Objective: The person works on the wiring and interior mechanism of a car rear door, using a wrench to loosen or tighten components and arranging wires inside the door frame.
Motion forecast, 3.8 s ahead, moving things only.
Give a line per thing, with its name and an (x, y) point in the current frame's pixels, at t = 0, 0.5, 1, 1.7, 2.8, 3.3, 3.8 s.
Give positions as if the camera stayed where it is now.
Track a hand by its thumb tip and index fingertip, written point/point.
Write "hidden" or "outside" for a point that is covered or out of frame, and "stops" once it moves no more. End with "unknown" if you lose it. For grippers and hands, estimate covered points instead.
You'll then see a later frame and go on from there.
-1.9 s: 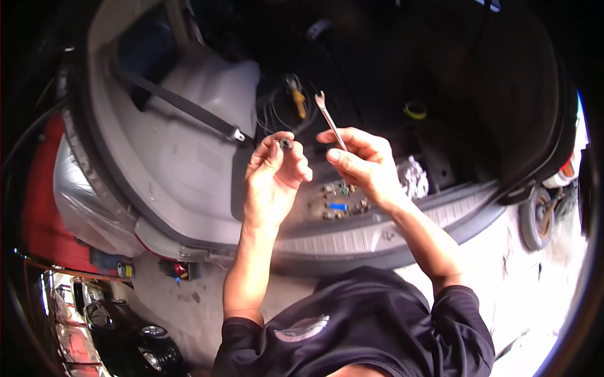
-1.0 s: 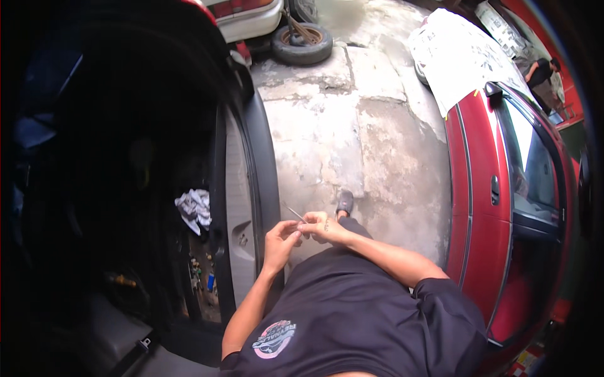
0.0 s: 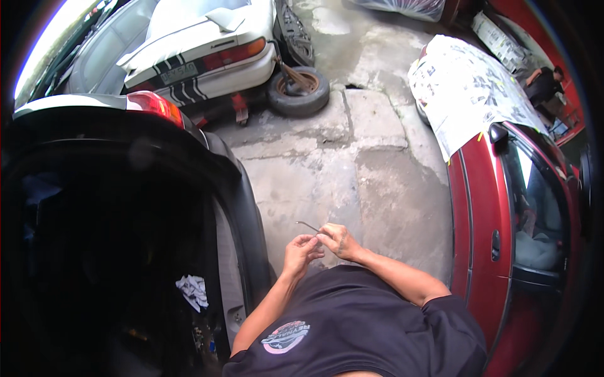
bent silver open-end wrench: (313, 228) (311, 221) (342, 176) (392, 163) (416, 68) (412, 62) (397, 48)
left hand: (314, 238)/(314, 237) (314, 229)/(313, 228) (323, 192)/(321, 192) (303, 154)/(302, 154) (333, 65)/(332, 67) (354, 56)/(350, 54) (340, 47)/(339, 49)
right hand: (320, 237)/(322, 235) (316, 227)/(319, 230) (345, 179)/(346, 185) (393, 166)/(393, 169) (416, 69)/(416, 72) (413, 62)/(414, 65) (400, 49)/(401, 51)

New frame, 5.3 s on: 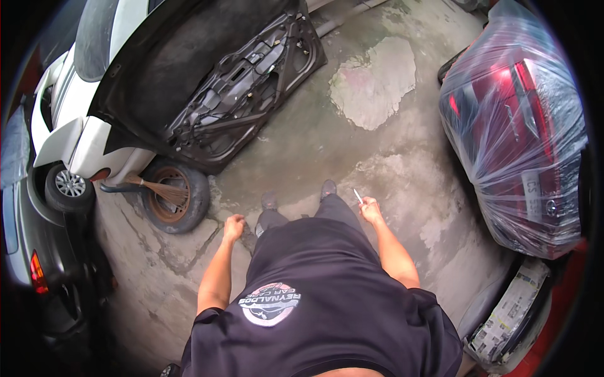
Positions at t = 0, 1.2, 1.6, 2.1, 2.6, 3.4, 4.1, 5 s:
bent silver open-end wrench: (360, 198) (354, 183) (338, 197) (285, 189) (238, 160) (182, 133) (178, 138) (177, 138)
left hand: (243, 222)/(243, 217) (306, 264)/(306, 237) (298, 235)/(295, 222) (258, 222)/(259, 221) (215, 172)/(216, 171) (165, 149)/(169, 142) stops
right hand: (361, 205)/(358, 204) (360, 187)/(361, 187) (344, 201)/(343, 194) (293, 195)/(293, 197) (240, 158)/(247, 161) (185, 133)/(182, 131) (179, 137)/(174, 135) (181, 138)/(175, 136)

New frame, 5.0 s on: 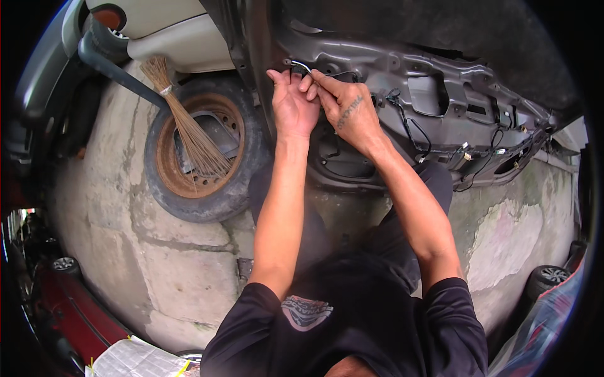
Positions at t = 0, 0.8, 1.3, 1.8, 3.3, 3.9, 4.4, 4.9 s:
bent silver open-end wrench: (316, 81) (317, 80) (319, 80) (321, 78) (318, 64) (306, 53) (319, 63) (320, 73)
left hand: (265, 71)/(291, 67) (280, 67)/(293, 66) (278, 69)/(298, 66) (280, 68)/(299, 63) (285, 66)/(297, 64) (292, 64)/(304, 66) (291, 66)/(300, 65) (310, 97)/(301, 80)
right hand: (323, 89)/(315, 72) (322, 84)/(316, 67) (323, 84)/(315, 74) (322, 79)/(313, 68) (328, 71)/(318, 61) (320, 66)/(321, 65) (335, 77)/(324, 62) (332, 88)/(322, 70)

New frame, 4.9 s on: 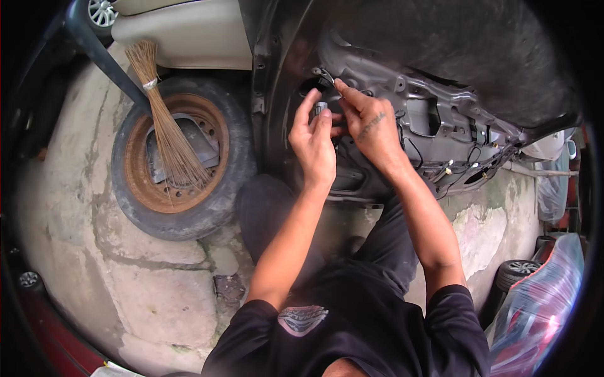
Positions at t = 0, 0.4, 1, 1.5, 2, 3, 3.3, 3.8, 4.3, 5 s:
bent silver open-end wrench: (337, 87) (318, 108) (310, 121) (304, 108) (308, 115) (301, 115) (293, 104) (289, 105) (293, 101) (305, 116)
left hand: (326, 110)/(313, 91) (317, 115)/(320, 109) (310, 109)/(311, 115) (304, 100)/(307, 107) (306, 97)/(312, 103) (302, 94)/(303, 101) (297, 95)/(297, 102) (297, 93)/(293, 102) (297, 91)/(295, 99) (306, 94)/(308, 103)
right hand: (347, 103)/(340, 83) (325, 124)/(322, 105) (336, 88)/(342, 66) (331, 83)/(334, 74) (313, 140)/(309, 125) (306, 140)/(308, 121) (333, 90)/(334, 77) (326, 67)/(327, 51) (330, 75)/(322, 53) unknown

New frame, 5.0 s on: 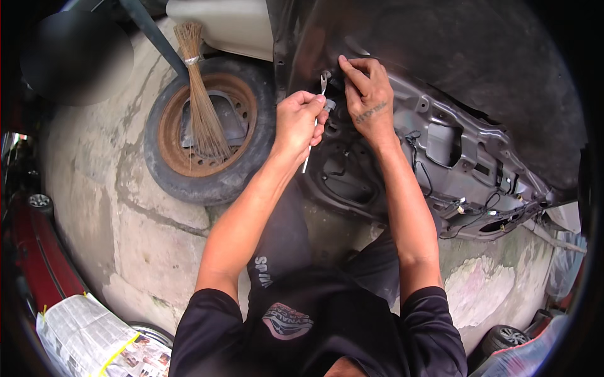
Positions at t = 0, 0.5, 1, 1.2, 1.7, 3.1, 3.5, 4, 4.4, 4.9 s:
bent silver open-end wrench: (317, 117) (320, 117) (308, 103) (307, 94) (307, 102) (305, 86) (305, 91) (307, 80) stops
left hand: (322, 96)/(323, 105) (325, 98)/(326, 106) (314, 92)/(315, 100) (312, 90)/(311, 97) (314, 92)/(314, 100) (312, 83)/(311, 91) (312, 83)/(309, 92) (309, 78)/(299, 89) (309, 80)/(301, 84) (311, 79)/(305, 89)

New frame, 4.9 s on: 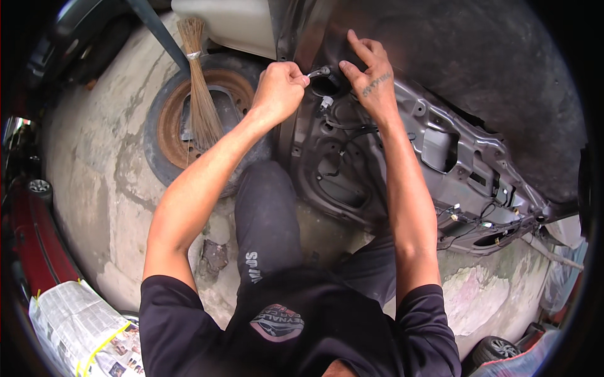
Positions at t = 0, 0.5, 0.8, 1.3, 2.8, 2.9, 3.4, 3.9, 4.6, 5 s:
bent silver open-end wrench: (302, 79) (303, 81) (305, 86) (304, 79) (301, 80) (300, 76) (307, 78) (315, 96) (352, 100) (352, 95)
left hand: (306, 79)/(299, 89) (303, 80)/(296, 85) (306, 80)/(303, 90) (305, 79)/(300, 85) (302, 77)/(297, 83) (302, 78)/(298, 85) (308, 79)/(302, 85) (307, 99)/(317, 100) (307, 76)/(325, 74) (307, 68)/(330, 72)
right hand: (340, 65)/(348, 36) (341, 66)/(345, 37) (342, 64)/(349, 34) (341, 66)/(346, 37) (342, 63)/(347, 33) (340, 64)/(344, 33) (347, 67)/(354, 36) (332, 124)/(337, 103) (356, 105)/(355, 90) (358, 99)/(360, 84)

